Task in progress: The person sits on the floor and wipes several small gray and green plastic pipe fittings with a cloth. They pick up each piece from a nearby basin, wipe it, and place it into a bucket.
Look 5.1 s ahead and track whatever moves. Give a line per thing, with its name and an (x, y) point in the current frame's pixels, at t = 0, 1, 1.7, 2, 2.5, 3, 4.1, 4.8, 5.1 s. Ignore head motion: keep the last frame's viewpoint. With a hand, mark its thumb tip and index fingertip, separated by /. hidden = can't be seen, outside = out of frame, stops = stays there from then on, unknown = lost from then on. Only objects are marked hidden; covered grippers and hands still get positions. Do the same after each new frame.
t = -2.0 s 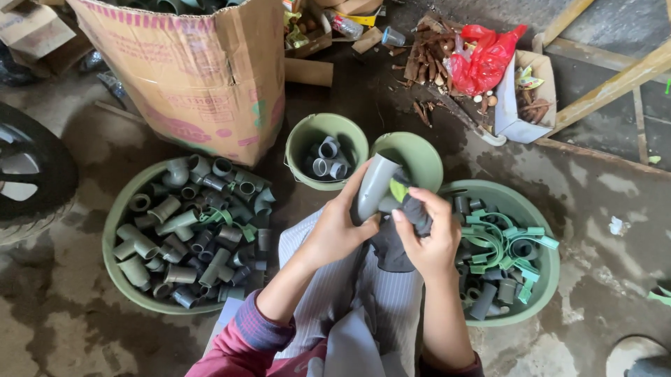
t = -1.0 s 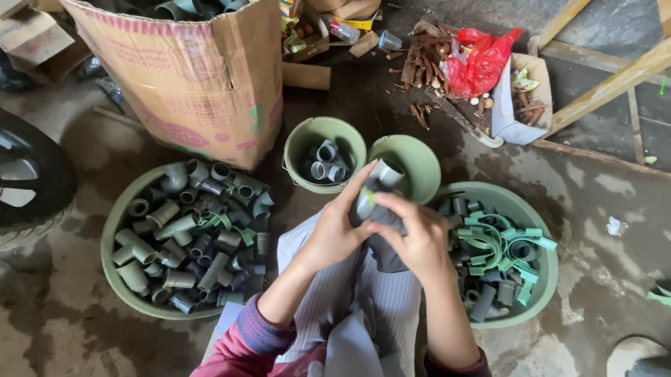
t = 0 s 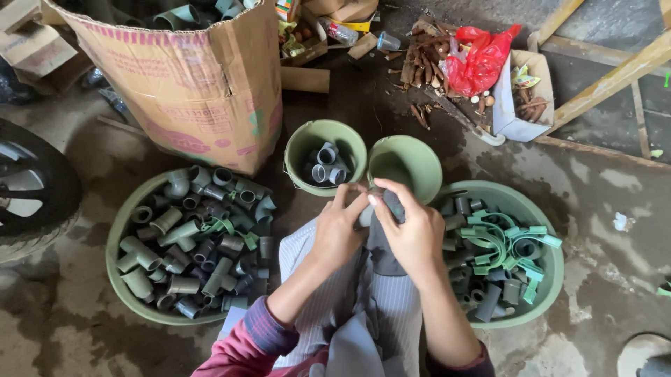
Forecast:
gray T-shaped pipe fitting: (367, 209) (366, 208) (374, 201) (372, 207) (374, 207) (375, 211) (384, 223) (374, 229) (374, 225)
dark gray cloth with lime-green patch: (388, 232) (386, 237) (390, 238) (391, 237) (397, 235) (395, 234) (422, 218) (413, 219) (411, 218)
left hand: (364, 225)/(375, 199) (360, 226)/(379, 198) (358, 218)/(377, 177) (385, 232)/(343, 165) (386, 217)/(383, 179) (394, 233)/(388, 185) (392, 221)/(391, 228) (375, 216)/(389, 230) (373, 210)/(385, 229)
right hand: (372, 201)/(374, 181) (367, 206)/(373, 176) (381, 208)/(397, 196) (415, 196)/(419, 190) (414, 204)/(456, 174) (382, 221)/(389, 181) (415, 224)/(430, 192) (411, 212)/(422, 194) (404, 204)/(416, 170)

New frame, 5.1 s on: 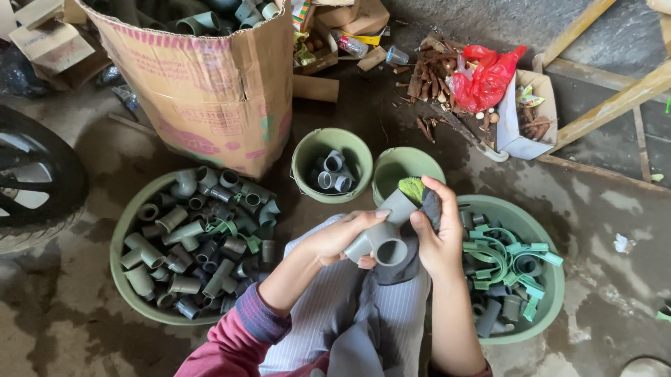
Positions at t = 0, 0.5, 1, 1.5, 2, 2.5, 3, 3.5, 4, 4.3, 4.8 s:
gray T-shaped pipe fitting: (382, 230) (382, 240) (377, 233) (373, 189) (370, 194) (368, 193) (379, 201) (361, 187) (368, 187) (375, 186) (388, 191)
dark gray cloth with lime-green patch: (418, 225) (422, 237) (409, 233) (385, 236) (385, 238) (386, 236) (405, 229) (381, 234) (389, 239) stops
left hand: (381, 215)/(392, 235) (385, 219)/(394, 245) (373, 204)/(387, 232) (358, 183)/(365, 202) (367, 202)/(362, 193) (353, 200)/(361, 192) (361, 183)/(389, 205) (347, 178)/(364, 182) (361, 192)/(363, 177) (362, 191)/(370, 180) (399, 209)/(383, 175)
right hand: (413, 211)/(426, 179) (446, 213)/(459, 193) (440, 236)/(421, 198) (375, 233)/(369, 218) (399, 186)/(399, 185) (404, 184)/(396, 198) (442, 196)/(408, 189) (373, 205)/(398, 182) (389, 204)/(426, 163) (399, 203)/(423, 169) (404, 203)/(421, 174)

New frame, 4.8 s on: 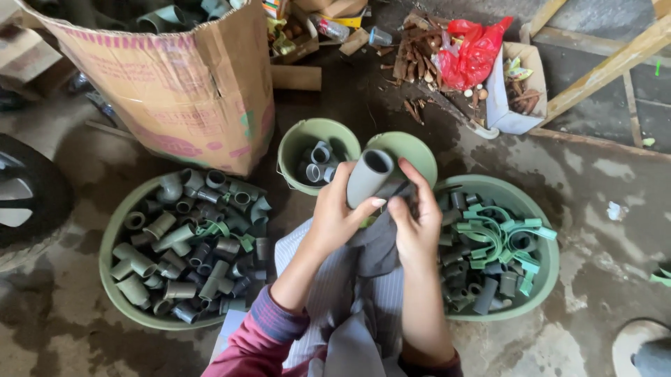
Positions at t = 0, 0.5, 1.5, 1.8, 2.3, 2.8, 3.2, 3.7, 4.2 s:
gray T-shaped pipe fitting: (371, 183) (377, 184) (353, 199) (356, 192) (355, 193) (363, 220) (322, 171) (317, 162) (311, 158)
dark gray cloth with lime-green patch: (381, 235) (387, 235) (371, 220) (363, 217) (374, 224) (380, 237) (359, 237) (355, 206) (335, 197)
left hand: (384, 201)/(365, 167) (331, 171)/(361, 166) (338, 182)/(360, 175) (341, 178)/(361, 171) (338, 179)/(361, 170) (373, 240)/(379, 203) (323, 167)/(319, 161) (322, 157)/(308, 166) (316, 160)/(293, 149)
right hand: (389, 195)/(404, 163) (391, 208)/(430, 176) (366, 203)/(371, 163) (354, 210)/(356, 174) (376, 190)/(386, 152) (400, 191)/(392, 170) (348, 187)/(343, 180) (327, 170)/(328, 169) (326, 167)/(330, 166)

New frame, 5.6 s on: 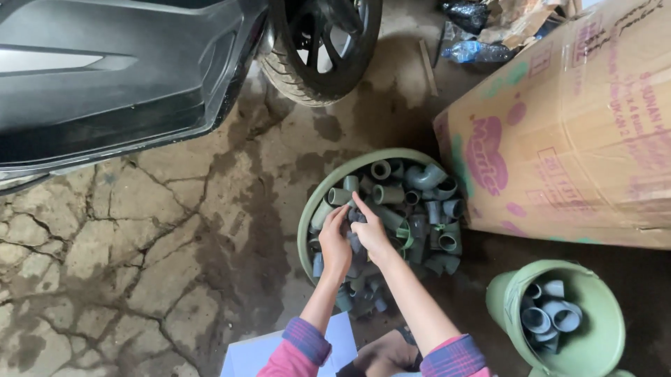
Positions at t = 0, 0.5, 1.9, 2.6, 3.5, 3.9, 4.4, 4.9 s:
green T-shaped pipe fitting: (346, 195) (473, 240) outside outside outside outside outside outside
dark gray cloth with lime-green patch: (356, 230) (476, 305) outside outside outside outside outside outside
left hand: (344, 224)/(347, 205) (467, 292)/(481, 286) outside outside outside outside outside outside
right hand: (353, 232)/(353, 195) (471, 312)/(497, 249) outside outside outside outside outside outside

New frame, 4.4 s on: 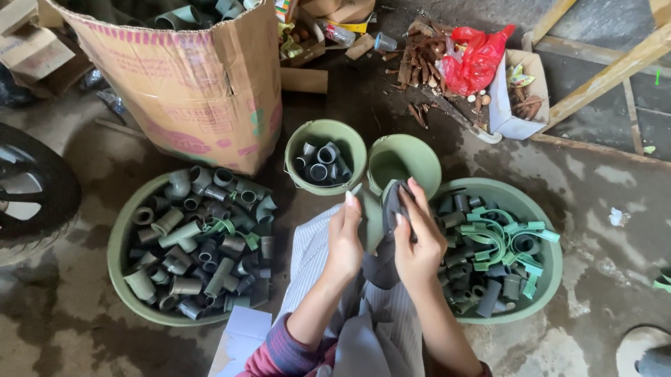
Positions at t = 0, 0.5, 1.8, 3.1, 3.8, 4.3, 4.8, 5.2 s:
green T-shaped pipe fitting: (372, 213) (371, 210) (375, 214) (370, 211) (371, 199) (377, 211) (369, 188) (379, 197)
dark gray cloth with lime-green patch: (388, 232) (388, 225) (388, 235) (383, 232) (376, 223) (388, 233) (405, 238) (416, 223)
left hand: (357, 198)/(379, 211) (349, 195)/(366, 193) (352, 205)/(371, 204) (354, 194)/(372, 179) (353, 201)/(361, 180) (351, 203)/(389, 187) (397, 209)/(366, 169) (366, 203)/(365, 176)
right hand: (403, 213)/(402, 190) (400, 213)/(399, 189) (401, 225)/(403, 199) (388, 229)/(395, 199) (375, 228)/(378, 202) (400, 219)/(405, 191) (430, 215)/(435, 196) (407, 216)/(414, 208)

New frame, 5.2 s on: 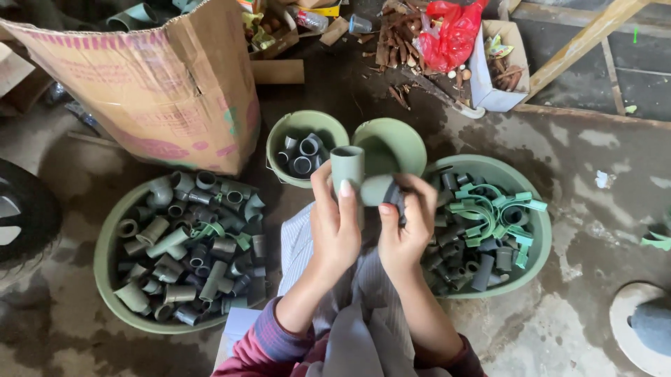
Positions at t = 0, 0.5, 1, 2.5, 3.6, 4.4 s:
green T-shaped pipe fitting: (353, 184) (362, 184) (371, 195) (344, 168) (352, 174) (377, 185)
dark gray cloth with lime-green patch: (392, 207) (392, 220) (387, 237) (359, 204) (362, 189) (373, 205)
left hand: (340, 192)/(338, 164) (353, 183)/(353, 161) (373, 203)/(365, 173) (330, 169)/(342, 165) (337, 179)/(356, 167) (350, 184)/(368, 154)
right hand: (382, 201)/(390, 193) (383, 200)/(387, 196) (396, 186)/(387, 201) (346, 211)/(355, 187) (352, 206)/(365, 174) (366, 228)/(373, 190)

